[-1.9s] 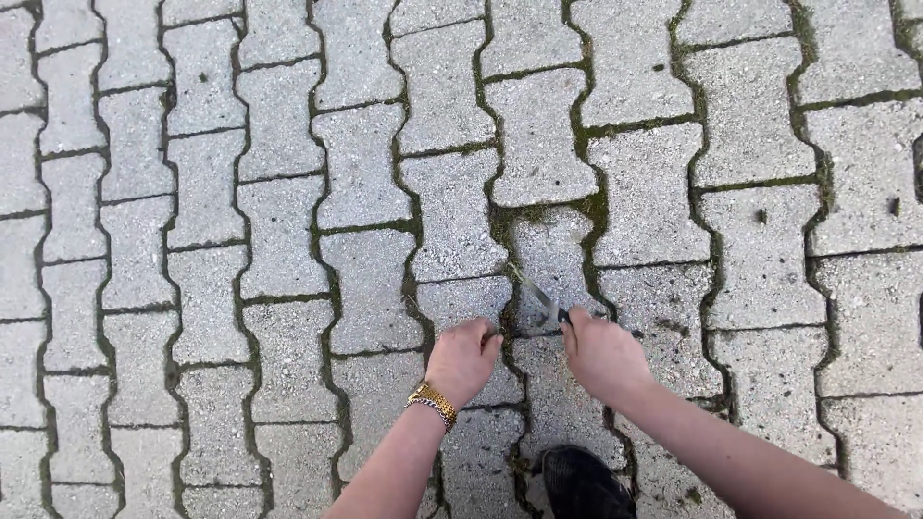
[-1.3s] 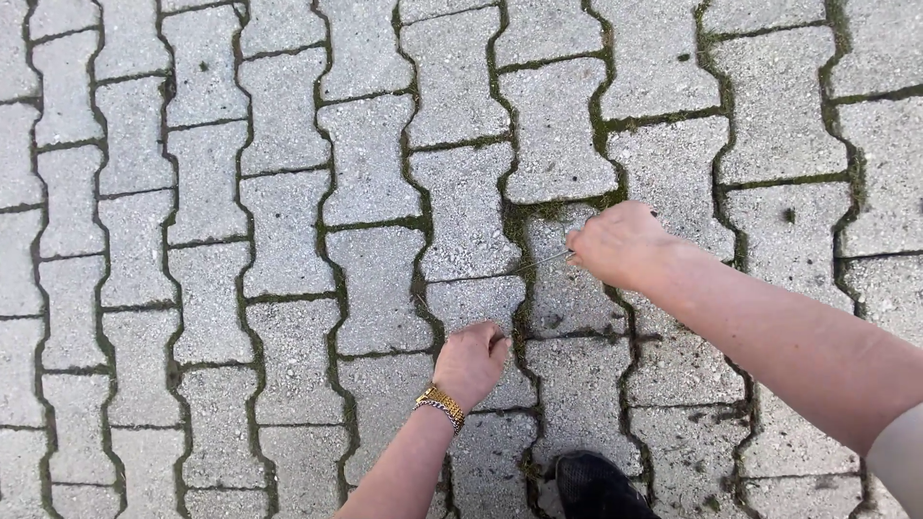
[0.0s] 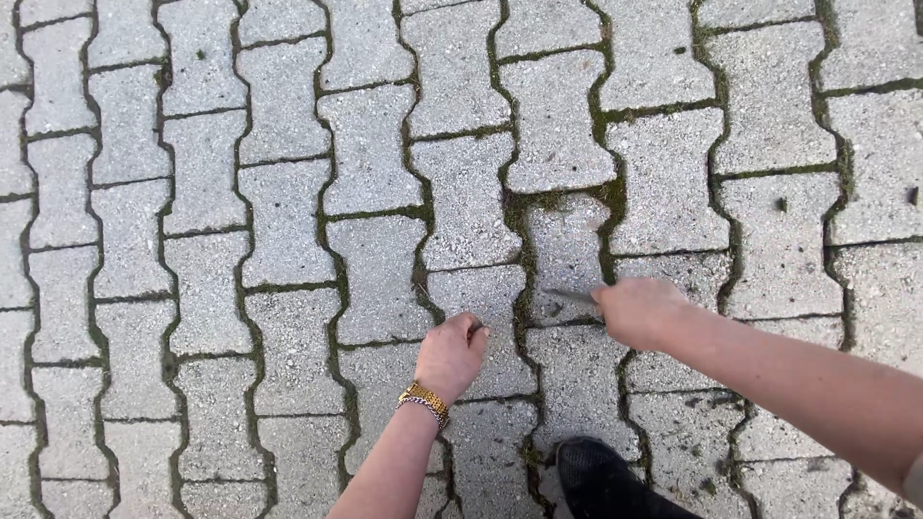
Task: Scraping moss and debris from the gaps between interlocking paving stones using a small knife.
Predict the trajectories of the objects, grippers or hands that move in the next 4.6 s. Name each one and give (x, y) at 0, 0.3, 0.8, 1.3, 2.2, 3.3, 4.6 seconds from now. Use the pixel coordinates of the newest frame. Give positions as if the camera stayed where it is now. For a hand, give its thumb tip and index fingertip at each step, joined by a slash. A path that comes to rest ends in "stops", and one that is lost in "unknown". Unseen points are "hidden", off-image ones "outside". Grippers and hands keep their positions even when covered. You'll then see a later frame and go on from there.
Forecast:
small knife with black handle: (594, 300) (557, 332) (558, 339) (571, 337) (556, 305) (605, 257) (584, 329)
left hand: (488, 341)/(484, 342) (536, 343)/(546, 364) (568, 353)/(562, 339) (599, 368)/(592, 347) (608, 361)/(589, 343) (555, 346)/(561, 348) (524, 340)/(530, 345)
right hand: (612, 318)/(616, 320) (545, 317)/(543, 327) (545, 330)/(541, 306) (565, 340)/(551, 308) (550, 332)/(560, 315) (579, 262)/(582, 266) (581, 340)/(574, 341)

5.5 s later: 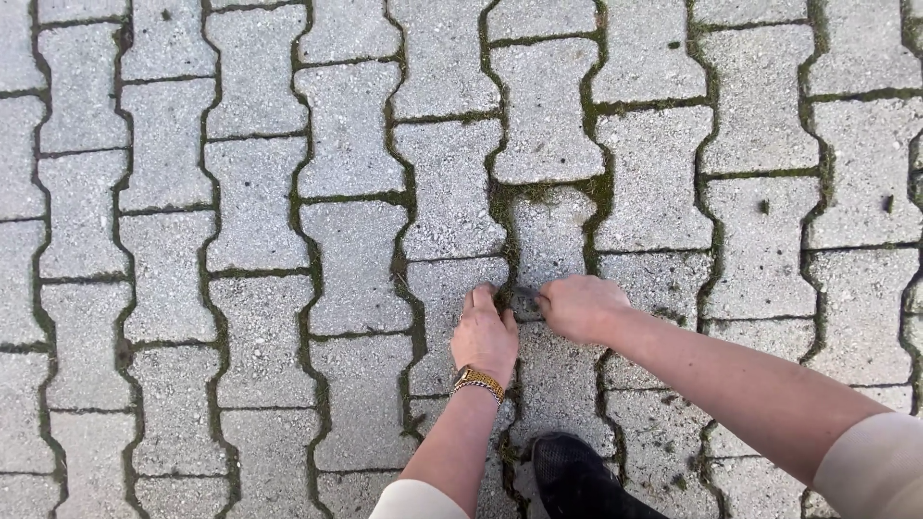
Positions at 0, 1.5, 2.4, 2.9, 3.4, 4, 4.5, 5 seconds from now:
small knife with black handle: (555, 303) (582, 262) (584, 284) (579, 299) (579, 304) (577, 287) (577, 307) (576, 326)
left hand: (507, 315)/(495, 299) (502, 320)/(493, 312) (499, 319)/(493, 315) (494, 321)/(493, 317) (496, 325)/(490, 321) (478, 331)/(477, 326) (504, 340)/(495, 320) (499, 333)/(492, 321)
right hand: (545, 309)/(551, 322) (556, 276)/(567, 283) (562, 296)/(559, 296) (555, 317)/(551, 319) (551, 321)/(549, 324) (552, 309)/(548, 312) (547, 330)/(548, 331) (545, 341)/(554, 345)

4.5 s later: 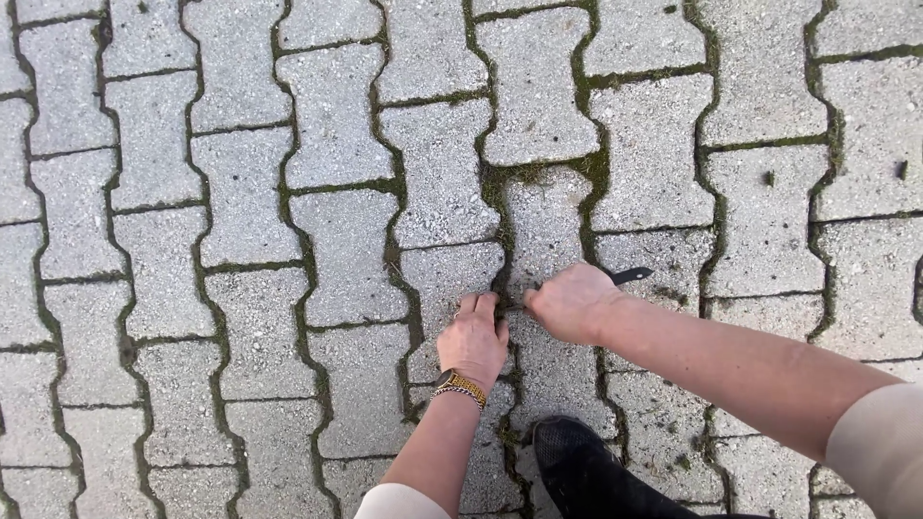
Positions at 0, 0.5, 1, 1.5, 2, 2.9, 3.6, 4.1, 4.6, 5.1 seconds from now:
small knife with black handle: (577, 290) (576, 309) (573, 308) (572, 330) (566, 364) (483, 349) (481, 346) (526, 364) (496, 367) (465, 321)
left hand: (504, 326)/(495, 305) (498, 319)/(492, 306) (484, 331)/(473, 326) (505, 336)/(501, 330) (472, 319)/(472, 311) (478, 383)/(478, 372) (474, 391)/(467, 389) (495, 367)/(494, 371) (498, 396)/(506, 412) (460, 350)/(458, 364)
right hand: (546, 314)/(548, 315) (544, 325)/(555, 329) (559, 317)/(562, 323) (544, 345)/(550, 348) (544, 343)/(544, 365) (482, 339)/(474, 358) (476, 341)/(467, 355) (516, 348)/(510, 355) (487, 371)/(496, 381) (444, 327)/(458, 344)

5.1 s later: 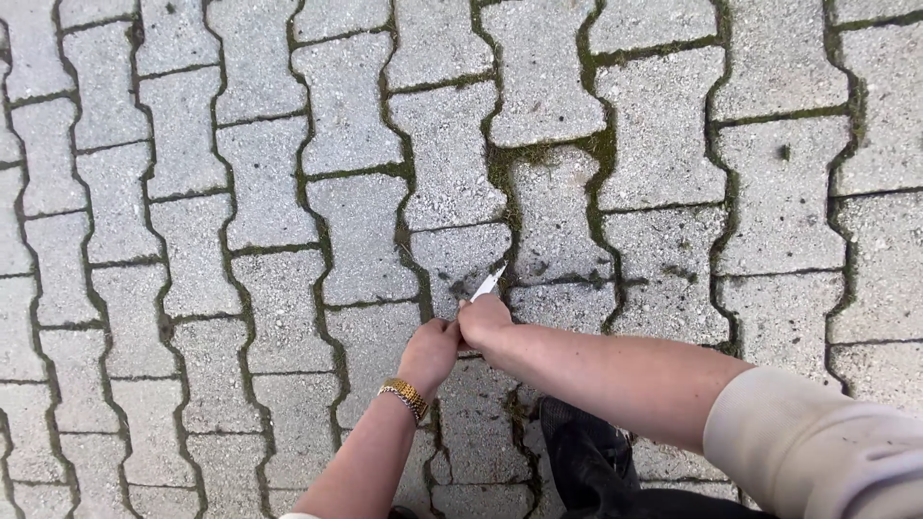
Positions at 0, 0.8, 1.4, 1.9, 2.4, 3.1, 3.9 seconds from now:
small knife with black handle: (475, 300) (505, 342) (549, 340) (541, 337) (544, 338) (548, 325) (546, 273)
left hand: (468, 327)/(467, 341) (483, 302)/(488, 307) (488, 289)/(498, 282) (491, 285)/(492, 278) (497, 303)/(484, 309) (497, 274)/(499, 263) (511, 268)/(496, 272)
right hand: (453, 305)/(468, 323) (493, 347)/(495, 352) (536, 340)/(541, 355) (532, 338)/(525, 347) (535, 342)/(539, 343) (543, 344)/(551, 345) (542, 275)/(539, 294)

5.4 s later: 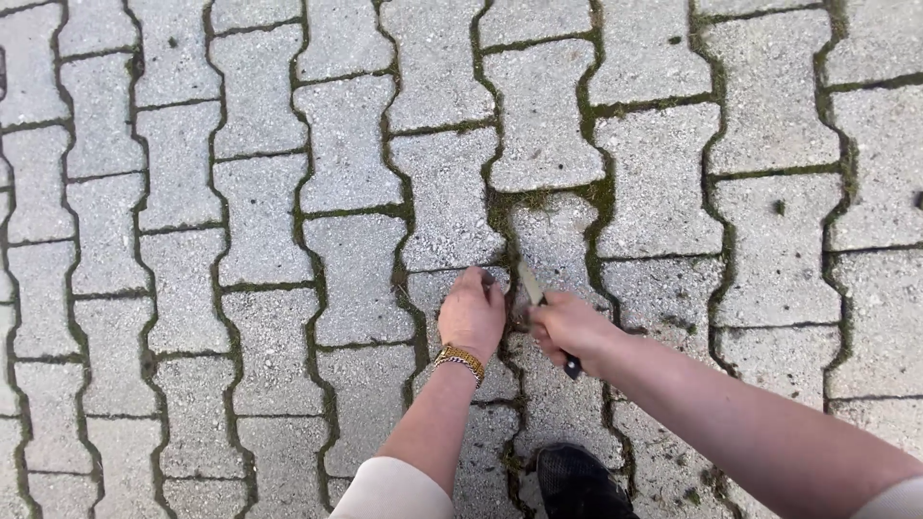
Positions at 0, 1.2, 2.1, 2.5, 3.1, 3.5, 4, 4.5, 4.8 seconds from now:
small knife with black handle: (544, 310) (562, 304) (597, 278) (597, 283) (595, 283) (595, 282) (576, 288) (542, 280) (549, 256)
small clump of moss and dirt: hidden (459, 247) (455, 266) stops
left hand: (495, 287)/(492, 286) (467, 269)/(460, 256) (518, 273)/(501, 269) (505, 277)/(501, 264) (512, 278)/(509, 268) (502, 270)/(502, 264) (483, 332)/(481, 325) (492, 308)/(487, 304) (493, 293)/(481, 295)
right hand: (531, 310)/(528, 317) (558, 326)/(562, 335) (608, 304)/(610, 303) (597, 302)/(604, 304) (591, 296)/(602, 299) (590, 296)/(602, 298) (571, 307)/(578, 302) (541, 301)/(545, 293) (554, 274)/(558, 269)

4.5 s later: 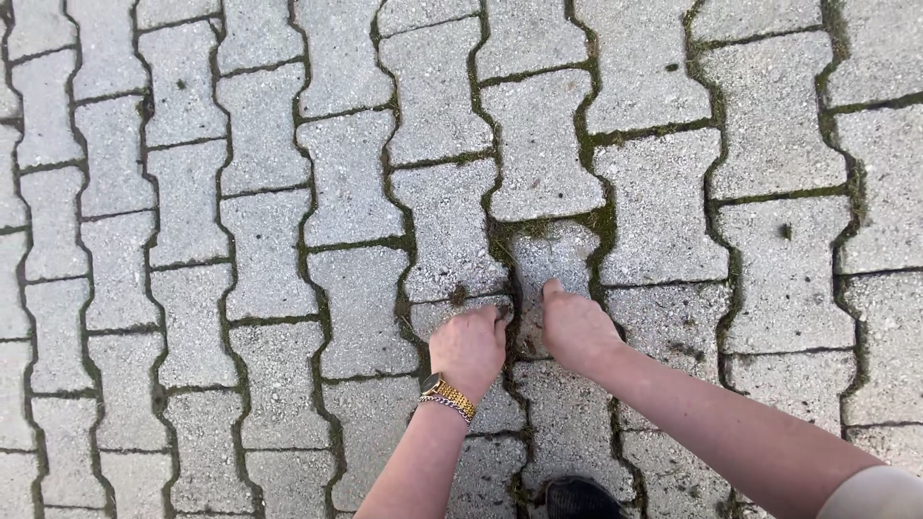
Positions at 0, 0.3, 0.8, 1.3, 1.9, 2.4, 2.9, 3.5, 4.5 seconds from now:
small knife with black handle: (549, 298) (556, 276) (582, 217) (585, 211) (638, 211) (610, 239) (622, 255) (614, 216) (582, 325)
left hand: (499, 329)/(494, 325) (500, 314)/(488, 316) (499, 323)/(489, 339) (509, 338)/(500, 356) (456, 371)/(449, 394) (481, 374)/(476, 392) (492, 382)/(483, 392) (502, 381)/(492, 401) (508, 339)/(502, 338)
right hand: (549, 320)/(552, 312) (561, 294)/(564, 288) (594, 229)/(605, 248) (638, 236)/(597, 214) (688, 240)/(640, 199) (657, 261)/(641, 255) (617, 255)/(633, 287) (607, 219)/(646, 238) (580, 340)/(576, 357)

